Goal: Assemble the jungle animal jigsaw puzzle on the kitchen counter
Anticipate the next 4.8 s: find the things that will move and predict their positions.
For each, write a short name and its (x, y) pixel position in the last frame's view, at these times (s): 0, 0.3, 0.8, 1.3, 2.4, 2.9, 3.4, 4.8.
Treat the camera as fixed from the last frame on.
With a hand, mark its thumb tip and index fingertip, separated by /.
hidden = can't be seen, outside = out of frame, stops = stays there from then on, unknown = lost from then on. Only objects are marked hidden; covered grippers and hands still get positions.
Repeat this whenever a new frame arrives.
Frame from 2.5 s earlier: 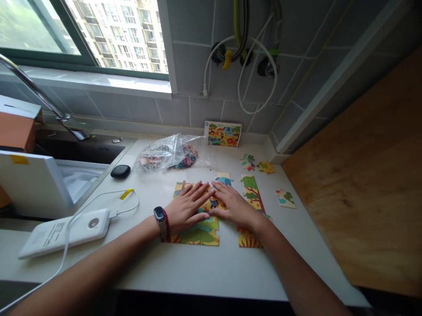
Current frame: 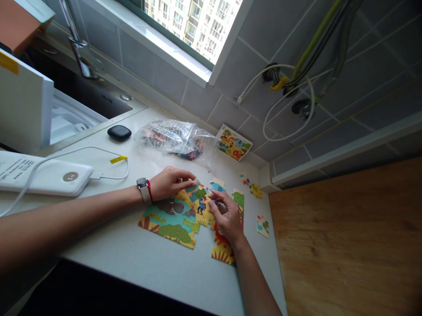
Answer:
puzzle piece with blue cloud and green leaves: (192, 187) (197, 189) (209, 184) (210, 182) (236, 202) (238, 208) (238, 206) (235, 194)
left hand: (196, 183)/(195, 183) (201, 179)/(202, 180) (214, 174)/(211, 175) (215, 171)/(213, 173) (219, 207)/(222, 206) (218, 217)/(224, 212) (219, 210)/(229, 198) (218, 210)/(224, 199)
right hand: (212, 201)/(210, 191) (218, 197)/(214, 191) (218, 197)/(214, 193) (230, 194)/(224, 190) (238, 200)/(235, 200) (238, 200)/(235, 200) (226, 215)/(229, 197) (232, 200)/(227, 192)

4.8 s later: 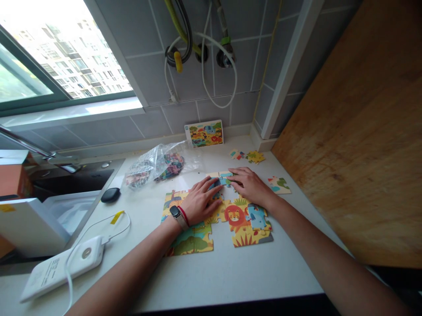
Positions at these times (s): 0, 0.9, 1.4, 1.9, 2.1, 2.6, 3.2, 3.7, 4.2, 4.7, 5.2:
yellow puzzle piece with grass: (255, 157) (255, 157) (255, 157) (255, 157) (255, 157) (255, 157) (255, 157) (255, 157) (255, 157) (227, 179) (208, 192)
left hand: (220, 201)/(223, 187) (220, 202)/(223, 188) (220, 202)/(222, 188) (220, 202)/(222, 188) (223, 205)/(226, 187) (226, 208)/(227, 187) (224, 205)/(226, 189) (220, 200)/(223, 192) (196, 195)/(200, 190) (190, 192)/(194, 188) (164, 173)/(171, 175)
right hand: (232, 182)/(224, 179) (231, 181)/(223, 178) (240, 175)/(233, 171) (233, 181)/(229, 172) (232, 181)/(230, 171) (233, 182)/(229, 172) (247, 172)/(242, 174) (263, 160)/(271, 168) (254, 161)/(257, 156) (227, 183)/(231, 174) (209, 201)/(211, 193)

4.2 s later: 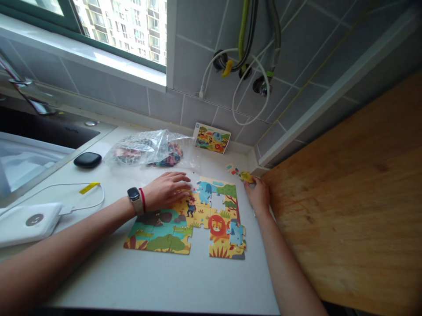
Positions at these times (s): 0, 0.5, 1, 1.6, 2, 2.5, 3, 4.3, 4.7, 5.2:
yellow puzzle piece with grass: (247, 177) (220, 188) (202, 194) (197, 207) (198, 210) (201, 231) (200, 239) (200, 243) stops
left hand: (189, 194)/(193, 190) (184, 189)/(187, 185) (168, 160)/(171, 165) (187, 208)/(186, 204) (192, 211)/(191, 202) (192, 231)/(192, 226) (190, 239)/(189, 239) (192, 239)/(190, 235) (193, 237)/(193, 234) (195, 238)/(195, 231)
right hand: (246, 181)/(249, 177) (221, 192)/(226, 186) (204, 204)/(208, 197) (198, 215)/(204, 207) (203, 211)/(198, 203) (201, 213)/(199, 215) (201, 212)/(197, 216) (207, 234)/(215, 232) stops

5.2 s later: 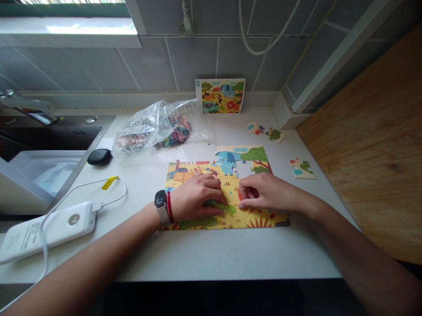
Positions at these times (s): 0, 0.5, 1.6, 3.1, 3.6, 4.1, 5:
blue elephant body puzzle piece: hidden hidden hidden (270, 194) (250, 169) (239, 169) (237, 169)
left hand: (227, 214)/(226, 206) (228, 215)/(230, 202) (223, 214)/(229, 180) (219, 193)/(225, 186) stops
right hand: (239, 206)/(247, 203) (239, 206)/(247, 202) (230, 194)/(246, 198) (273, 202)/(274, 186) (247, 175)/(246, 166) (242, 180)/(237, 168) (245, 183)/(236, 173)

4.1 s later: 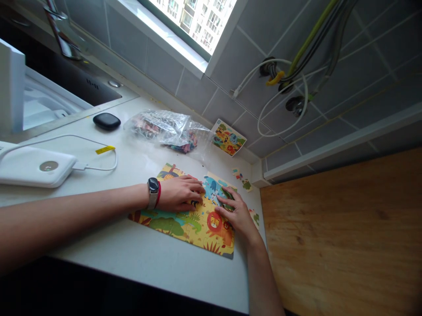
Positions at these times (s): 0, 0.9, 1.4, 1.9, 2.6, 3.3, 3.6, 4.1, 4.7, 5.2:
right hand: (216, 207)/(216, 196) (217, 210)/(214, 200) (228, 197)/(227, 192) (222, 203)/(223, 195) (223, 207)/(223, 195) (222, 202)/(222, 192) (221, 200)/(220, 208) (221, 201)/(217, 199) (245, 216)/(248, 206) (246, 226)/(248, 215)

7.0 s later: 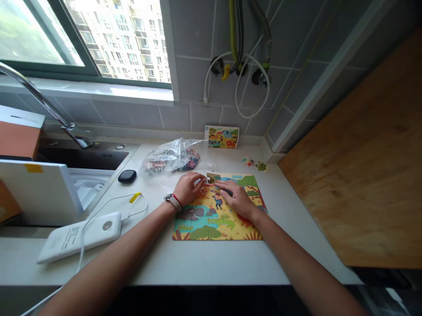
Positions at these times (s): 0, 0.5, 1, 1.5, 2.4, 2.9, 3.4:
cream puzzle piece with treetop and rainbow: (213, 178) (217, 186) (216, 177) stops
left hand: (205, 179)/(206, 181) (181, 159)/(189, 174) (206, 179)/(205, 186) (208, 187)/(212, 182) (209, 187)/(211, 182) (202, 184)/(208, 179) (195, 185)/(208, 180)

